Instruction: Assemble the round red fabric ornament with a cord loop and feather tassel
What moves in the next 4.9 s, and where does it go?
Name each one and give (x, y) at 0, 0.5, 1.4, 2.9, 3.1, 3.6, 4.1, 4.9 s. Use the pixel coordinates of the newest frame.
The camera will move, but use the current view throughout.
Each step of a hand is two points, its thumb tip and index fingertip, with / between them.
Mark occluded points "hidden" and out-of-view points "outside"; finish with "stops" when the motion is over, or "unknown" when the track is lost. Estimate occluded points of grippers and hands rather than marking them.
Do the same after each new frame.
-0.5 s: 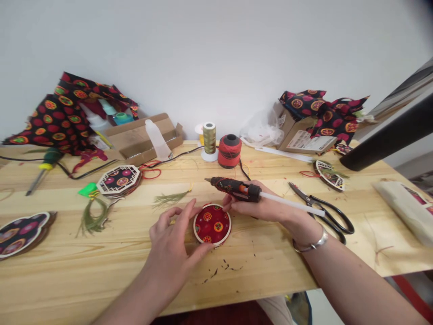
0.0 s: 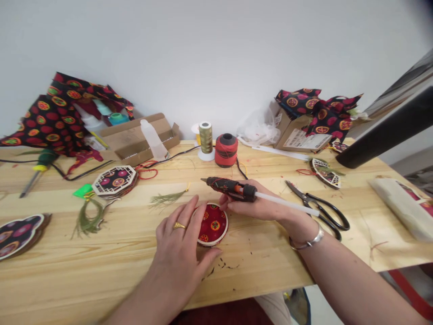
left hand: (212, 239)/(206, 204) (212, 234)/(217, 201) (215, 233)/(214, 197) (209, 237)/(196, 205) (210, 236)/(196, 204) (210, 237)/(198, 204) stops

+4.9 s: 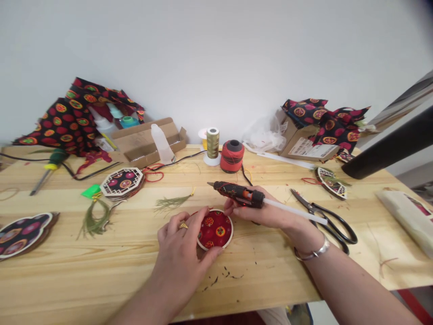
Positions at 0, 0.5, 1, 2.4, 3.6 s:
left hand: (213, 240)/(205, 210) (216, 240)/(219, 217) (215, 240)/(215, 217) stops
right hand: (234, 212)/(227, 209) (236, 212)/(227, 209) (237, 206)/(235, 201) (236, 203)/(227, 196) (236, 204)/(229, 201)

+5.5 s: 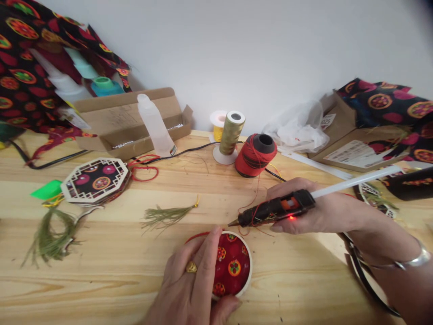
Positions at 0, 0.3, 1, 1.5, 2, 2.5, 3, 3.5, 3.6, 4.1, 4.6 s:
black hot glue gun: hidden hidden (284, 216) (310, 238) (297, 229) (307, 237) stops
thin wooden ring: (225, 265) (225, 265) (225, 265) (229, 268) (230, 270) (231, 276) (228, 272) (230, 282) (231, 279) (229, 271) (229, 271)
round red fabric ornament with cord loop: (226, 265) (226, 265) (226, 265) (230, 269) (230, 270) (231, 276) (228, 274) (230, 283) (231, 279) (229, 271) (229, 271)
left hand: (224, 282)/(219, 230) (224, 283)/(218, 230) (225, 284)/(219, 232) (223, 280)/(221, 234) (227, 277)/(226, 237) (222, 278)/(226, 237) (220, 276)/(224, 236) (224, 277)/(226, 240) (227, 278)/(226, 241) (227, 281)/(228, 236) (221, 300)/(228, 236)

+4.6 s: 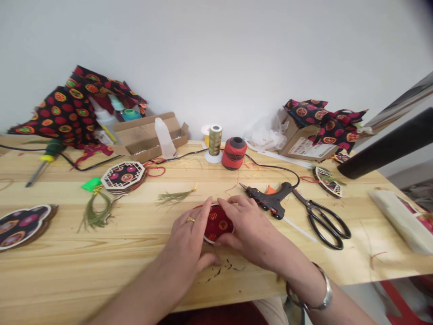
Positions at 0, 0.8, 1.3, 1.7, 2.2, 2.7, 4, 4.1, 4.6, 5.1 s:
thin wooden ring: (217, 224) (217, 225) (217, 225) (217, 223) (219, 220) (219, 220) (227, 213) (228, 220) (218, 264) (219, 261)
left hand: (214, 250)/(214, 197) (192, 223)/(199, 219) (196, 221)/(202, 215) (196, 220)/(203, 210) (199, 226)/(204, 208) (203, 228)/(209, 208) (200, 226)/(209, 212) (199, 224)/(209, 212) (202, 206)/(203, 214) (206, 205)/(206, 211)
right hand: (219, 240)/(216, 206) (217, 242)/(216, 202) (217, 247)/(216, 199) (217, 244)/(218, 197) (215, 241)/(221, 197) (216, 238)/(221, 195) (225, 230)/(231, 192) (227, 236)/(232, 197) (224, 295)/(216, 235) (223, 294)/(217, 232)

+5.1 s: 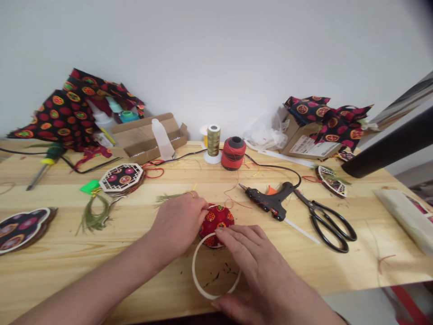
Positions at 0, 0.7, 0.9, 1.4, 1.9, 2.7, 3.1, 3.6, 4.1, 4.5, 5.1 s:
thin wooden ring: (216, 265) (214, 266) (214, 266) (214, 264) (215, 264) (216, 265) (216, 265) (216, 266) (234, 225) (219, 222) (215, 225)
left hand: (204, 207)/(205, 213) (205, 207)/(206, 213) (205, 209)/(204, 214) (203, 212)/(203, 215) (206, 206)/(204, 212) (206, 213)/(204, 215) (204, 209)/(204, 211) (204, 214)/(212, 216) (206, 228)/(217, 224) (202, 235)/(218, 222) (183, 230)/(199, 221)
right hand: (221, 300)/(214, 235) (217, 303)/(211, 237) (216, 301)/(211, 235) (216, 300)/(211, 235) (219, 299)/(212, 236) (218, 296)/(211, 236) (218, 297)/(211, 237) (218, 298)/(210, 239) (236, 245)/(238, 201) (216, 239)/(222, 200) (214, 244)/(214, 207)

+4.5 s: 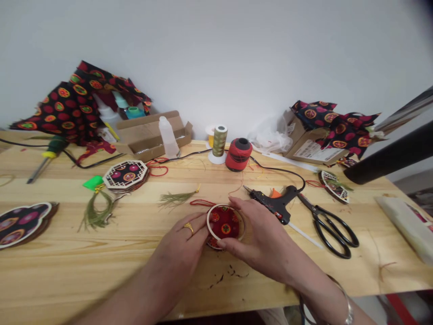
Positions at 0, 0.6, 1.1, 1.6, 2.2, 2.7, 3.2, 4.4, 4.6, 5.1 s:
left hand: (207, 236)/(224, 223) (189, 231)/(205, 222) (190, 233)/(208, 226) (207, 237)/(212, 222) (208, 237)/(213, 221) (215, 234)/(222, 203) (216, 234)/(221, 203) (212, 236)/(215, 208) (211, 236)/(214, 208) (203, 237)/(207, 218)
right hand: (223, 241)/(228, 202) (220, 245)/(220, 208) (220, 248)/(218, 211) (217, 250)/(220, 208) (228, 248)/(227, 208) (227, 246)/(226, 210) (226, 245)/(227, 210) (226, 242)/(228, 204) (223, 249)/(222, 209) (220, 249)/(224, 218)

